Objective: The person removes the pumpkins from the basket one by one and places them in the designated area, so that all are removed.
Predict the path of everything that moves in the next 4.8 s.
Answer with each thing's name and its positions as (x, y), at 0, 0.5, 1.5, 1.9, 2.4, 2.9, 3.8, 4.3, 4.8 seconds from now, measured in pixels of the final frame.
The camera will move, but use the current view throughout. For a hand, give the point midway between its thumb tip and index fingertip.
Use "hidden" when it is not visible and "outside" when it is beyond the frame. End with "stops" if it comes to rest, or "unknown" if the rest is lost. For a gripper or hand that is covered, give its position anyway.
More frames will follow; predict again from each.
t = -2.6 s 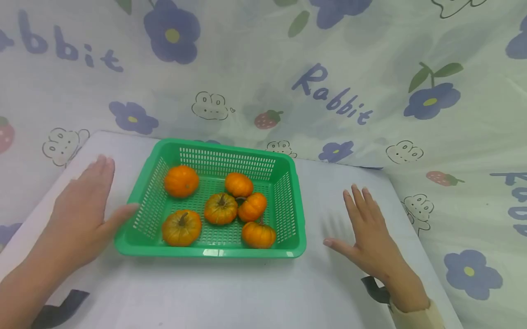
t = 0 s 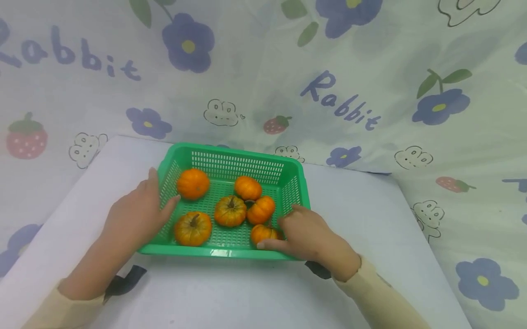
small orange pumpkin with green-streaked top: (264, 237) (262, 236) (261, 234) (261, 230) (261, 227) (265, 226) (290, 220) (302, 217) (311, 213)
left hand: (155, 186) (155, 185) (154, 185) (154, 186) (149, 184) (144, 191) stops
right hand: (270, 246) (264, 245) (255, 240) (253, 233) (252, 230) (259, 228) (283, 222) (296, 219) (305, 214)

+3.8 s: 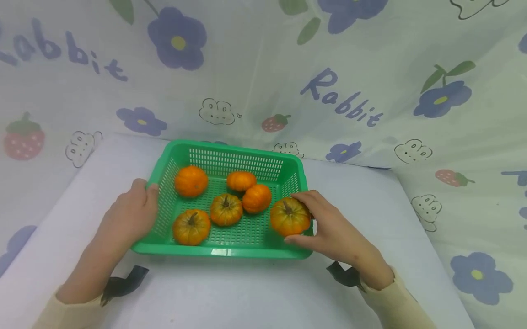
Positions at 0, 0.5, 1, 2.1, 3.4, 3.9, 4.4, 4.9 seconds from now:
small orange pumpkin with green-streaked top: (290, 218) (302, 214) (311, 210) (319, 206) (328, 203) (324, 201) (324, 200) (324, 205)
right hand: (283, 220) (296, 217) (305, 211) (314, 208) (324, 204) stops

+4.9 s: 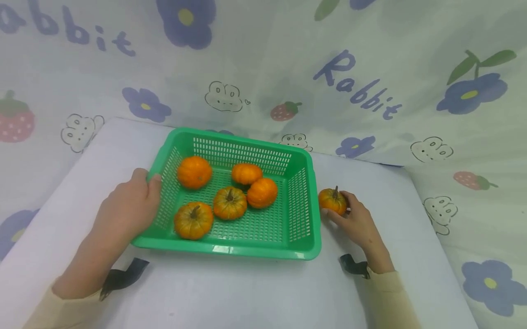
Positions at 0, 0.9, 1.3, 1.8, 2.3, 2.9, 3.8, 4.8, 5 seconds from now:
right hand: (330, 202) (331, 203) (332, 204) (334, 203) (334, 202) (338, 201) (333, 201) (260, 206) (253, 196)

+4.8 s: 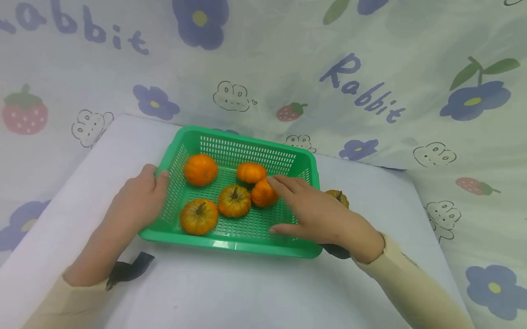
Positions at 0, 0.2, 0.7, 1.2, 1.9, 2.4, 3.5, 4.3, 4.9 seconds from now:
small orange pumpkin with green-streaked top: (265, 193) (265, 193) (263, 193) (262, 194) (264, 197) (267, 197) (268, 198) (287, 200) (302, 209)
right hand: (266, 205) (258, 195) (259, 197) (254, 199) (252, 196) (256, 206) (255, 202) (275, 201) (293, 209)

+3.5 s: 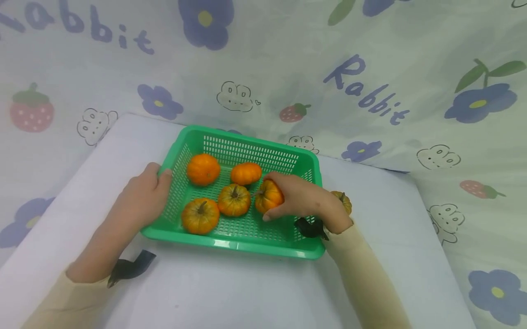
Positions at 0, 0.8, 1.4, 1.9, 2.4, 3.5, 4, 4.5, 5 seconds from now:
small orange pumpkin with green-streaked top: (270, 198) (289, 200) (305, 209) (315, 212) (317, 213) (315, 217) (317, 218) (319, 220) (314, 222)
right hand: (257, 202) (278, 202) (296, 210) (307, 213) (308, 213) (306, 218) (309, 220) (310, 221) (305, 224)

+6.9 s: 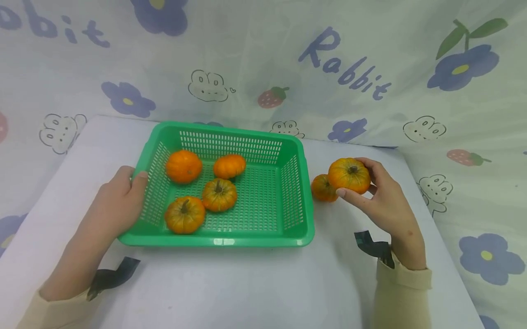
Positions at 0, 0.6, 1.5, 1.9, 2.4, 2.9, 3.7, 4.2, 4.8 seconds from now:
small orange pumpkin with green-streaked top: (349, 176) (362, 176) (357, 184) (355, 186) (354, 188) stops
right hand: (345, 175) (361, 173) (356, 181) (353, 183) (352, 185) (351, 185) (348, 186) (347, 185) (349, 190)

